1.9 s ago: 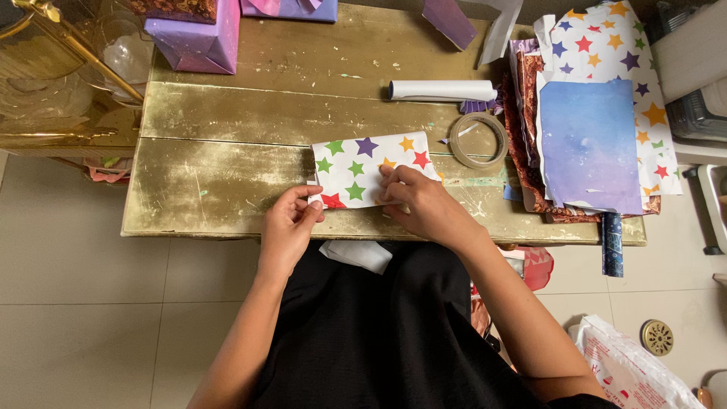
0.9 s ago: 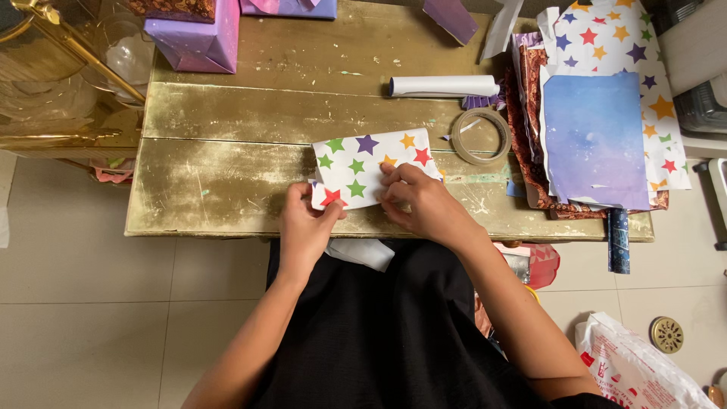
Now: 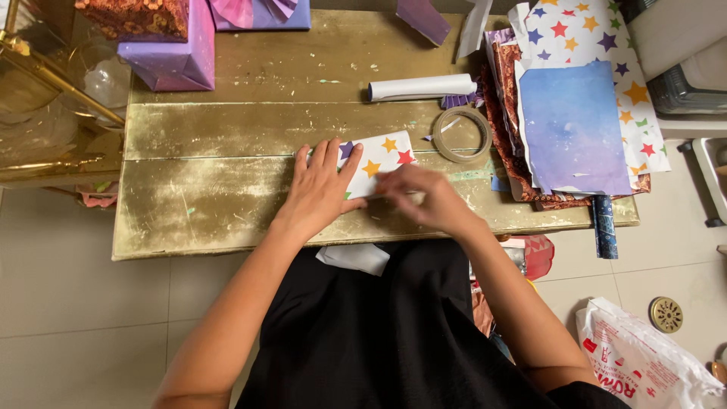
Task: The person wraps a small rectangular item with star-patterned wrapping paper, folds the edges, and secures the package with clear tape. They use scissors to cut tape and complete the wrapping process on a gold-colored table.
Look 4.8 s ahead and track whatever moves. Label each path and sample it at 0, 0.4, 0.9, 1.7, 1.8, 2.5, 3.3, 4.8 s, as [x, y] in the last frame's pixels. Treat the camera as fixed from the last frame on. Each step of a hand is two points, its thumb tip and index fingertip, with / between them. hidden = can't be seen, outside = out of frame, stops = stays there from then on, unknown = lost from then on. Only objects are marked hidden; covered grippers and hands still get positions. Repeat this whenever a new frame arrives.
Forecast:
star-patterned wrapping paper: [363, 165] [364, 167] [353, 170] [354, 173] [354, 173] [354, 171] [341, 142] [347, 140]
small iridescent rectangular box: hidden hidden hidden hidden hidden [358, 179] [354, 162] [354, 164]
left hand: [362, 206]/[356, 146] [365, 206]/[358, 145] [356, 202]/[303, 164] [353, 208]/[305, 162] [359, 213]/[321, 161] [352, 225]/[346, 215] [347, 181]/[337, 171] [359, 209]/[363, 182]
right hand: [391, 197]/[385, 196] [404, 167]/[414, 149] [404, 173]/[401, 167] [397, 163]/[432, 130] [393, 171]/[428, 138] [385, 182]/[387, 144] [380, 174]/[387, 169] [348, 66]/[348, 60]

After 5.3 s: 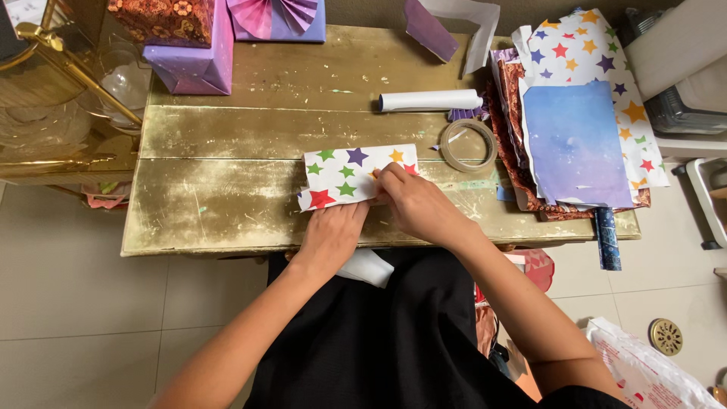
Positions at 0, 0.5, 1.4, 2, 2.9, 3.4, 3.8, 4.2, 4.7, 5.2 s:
star-patterned wrapping paper: [360, 176] [361, 175] [358, 180] [357, 179] [360, 158] [358, 150] [358, 151] [357, 151] [348, 150] [354, 148]
short strip of clear tape: hidden hidden hidden hidden hidden hidden [386, 253] [386, 252] [404, 178] [375, 167]
left hand: [353, 218]/[360, 204] [314, 226]/[314, 229] [359, 206]/[368, 166] [371, 243]/[353, 199] [355, 217]/[359, 196] [346, 207]/[350, 206] [345, 208]/[349, 207] [351, 211]/[362, 190] [371, 210]/[363, 185] [380, 214]/[373, 178]
right hand: [384, 197]/[381, 187] [391, 208]/[378, 198] [387, 216]/[376, 191] [385, 197]/[387, 190] [413, 190]/[400, 170] [392, 271]/[391, 261] [391, 258]/[388, 258] [398, 253]/[394, 260] [406, 187]/[414, 185] [393, 171]/[391, 166]

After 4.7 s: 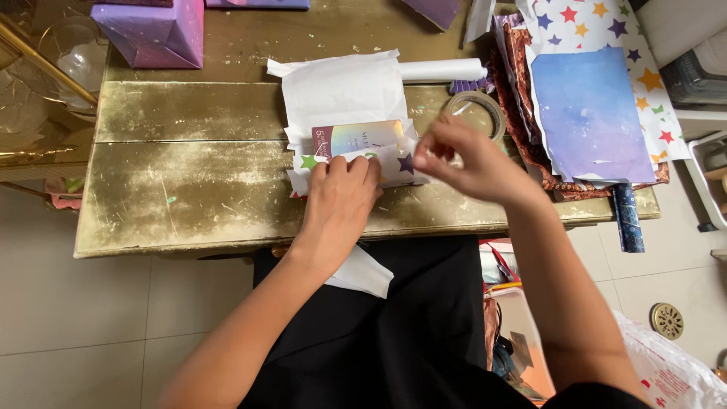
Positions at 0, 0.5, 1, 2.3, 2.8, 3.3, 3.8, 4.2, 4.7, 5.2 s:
star-patterned wrapping paper: [351, 126] [357, 123] [359, 124] [352, 125] [355, 133] [357, 139] [352, 160] [352, 159] [356, 154] [356, 153]
short strip of clear tape: [412, 156] [379, 146] [382, 147] [380, 147] hidden hidden hidden hidden hidden hidden
left hand: [377, 192]/[368, 164] [386, 195]/[379, 156] [386, 199]/[379, 158] [393, 201]/[373, 150] [395, 206]/[386, 147] [367, 204]/[366, 167] [361, 226]/[351, 187] [279, 161]/[266, 138] [376, 175]/[372, 117] [349, 192]/[373, 123]
right hand: [415, 165]/[424, 163] [399, 150]/[397, 145] [403, 148]/[403, 149] [397, 153]/[416, 133] [374, 56]/[399, 30] [391, 103]/[388, 98] [390, 186]/[377, 179] [392, 189]/[377, 177] [383, 200]/[378, 183] [388, 187]/[385, 178]

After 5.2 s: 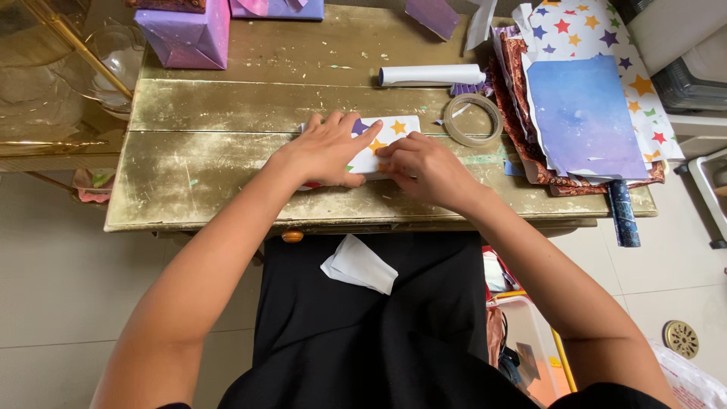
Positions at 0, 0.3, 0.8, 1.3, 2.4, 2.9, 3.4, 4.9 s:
star-patterned wrapping paper: [362, 149] [366, 150] [385, 152] [386, 149] [397, 140] [389, 141] stops
short strip of clear tape: hidden hidden hidden hidden [369, 230] [436, 146] [405, 140] [396, 138]
left hand: [356, 186]/[378, 123] [371, 174]/[387, 120] [373, 170]/[376, 140] [371, 154]/[365, 145] [373, 148]/[366, 141] [370, 150]/[365, 143] [369, 152]/[365, 144] [360, 136]/[388, 137]
right hand: [392, 179]/[389, 169] [403, 178]/[390, 146] [416, 165]/[413, 144] [424, 153]/[428, 139] [377, 231]/[376, 240] [439, 138]/[444, 138] [406, 135]/[417, 140] [399, 146]/[426, 139]

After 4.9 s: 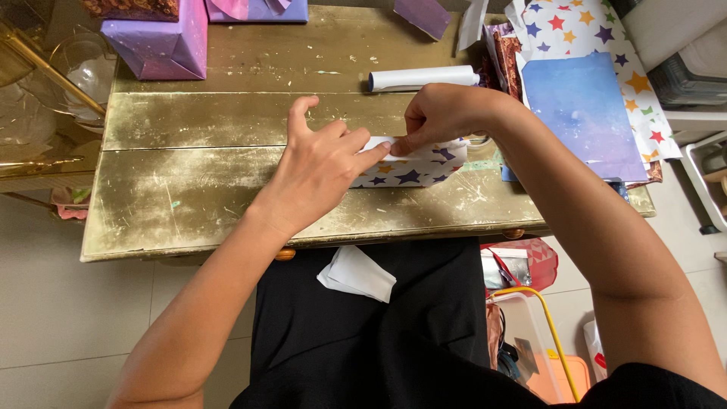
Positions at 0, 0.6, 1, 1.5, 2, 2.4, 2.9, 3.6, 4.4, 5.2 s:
star-patterned wrapping paper: [390, 160] [389, 161] [400, 157] [389, 154] [384, 146] [387, 148] stops
roll of clear tape: [471, 125] [471, 125] [471, 125] [471, 125] [471, 125] [471, 125] [471, 125] [468, 117] [482, 271] [486, 267]
left hand: [357, 149]/[387, 149] [375, 169]/[388, 150] [400, 150]/[391, 141] [325, 124]/[307, 98] [343, 127]/[322, 101] [344, 133]/[330, 102] [345, 133]/[339, 122] [430, 207]/[423, 184] [446, 249]/[455, 264] [469, 278]/[485, 278]
right hand: [398, 157]/[427, 148] [421, 154]/[436, 131] [426, 175]/[428, 114] [420, 154]/[426, 140] [452, 163]/[466, 148] [428, 168]/[454, 145] [430, 174]/[429, 165] [471, 133]/[475, 123] [519, 281]/[514, 254] [503, 266]/[504, 244]

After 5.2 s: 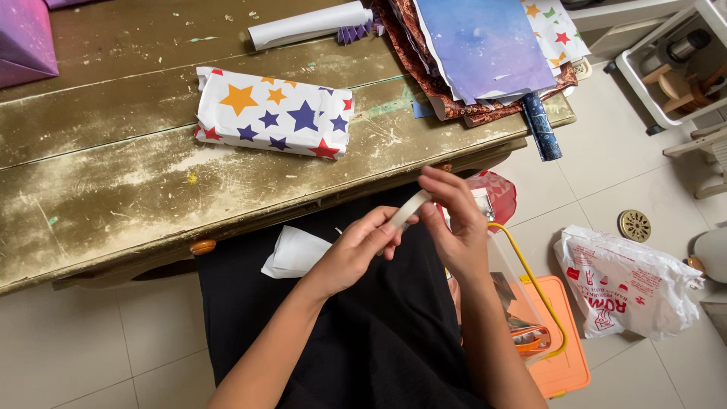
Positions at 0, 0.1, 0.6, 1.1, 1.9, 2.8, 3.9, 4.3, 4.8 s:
roll of clear tape: [407, 211] [408, 211] [414, 209] [389, 210] [405, 237] [386, 220] [318, 247] [314, 246] [322, 251]
left hand: [392, 226]/[413, 223] [394, 229]/[412, 225] [409, 239]/[417, 229] [377, 211]/[390, 207] [407, 238]/[387, 247] [394, 240]/[389, 238] [342, 276]/[332, 269] [340, 276]/[330, 269] [346, 279]/[332, 269]
right hand: [426, 207]/[423, 185] [419, 213]/[413, 194] [440, 192]/[425, 199] [415, 238]/[411, 230] [442, 235]/[419, 224] [416, 228]/[418, 216] [350, 247]/[354, 236] [346, 248]/[347, 236] [359, 248]/[360, 240]

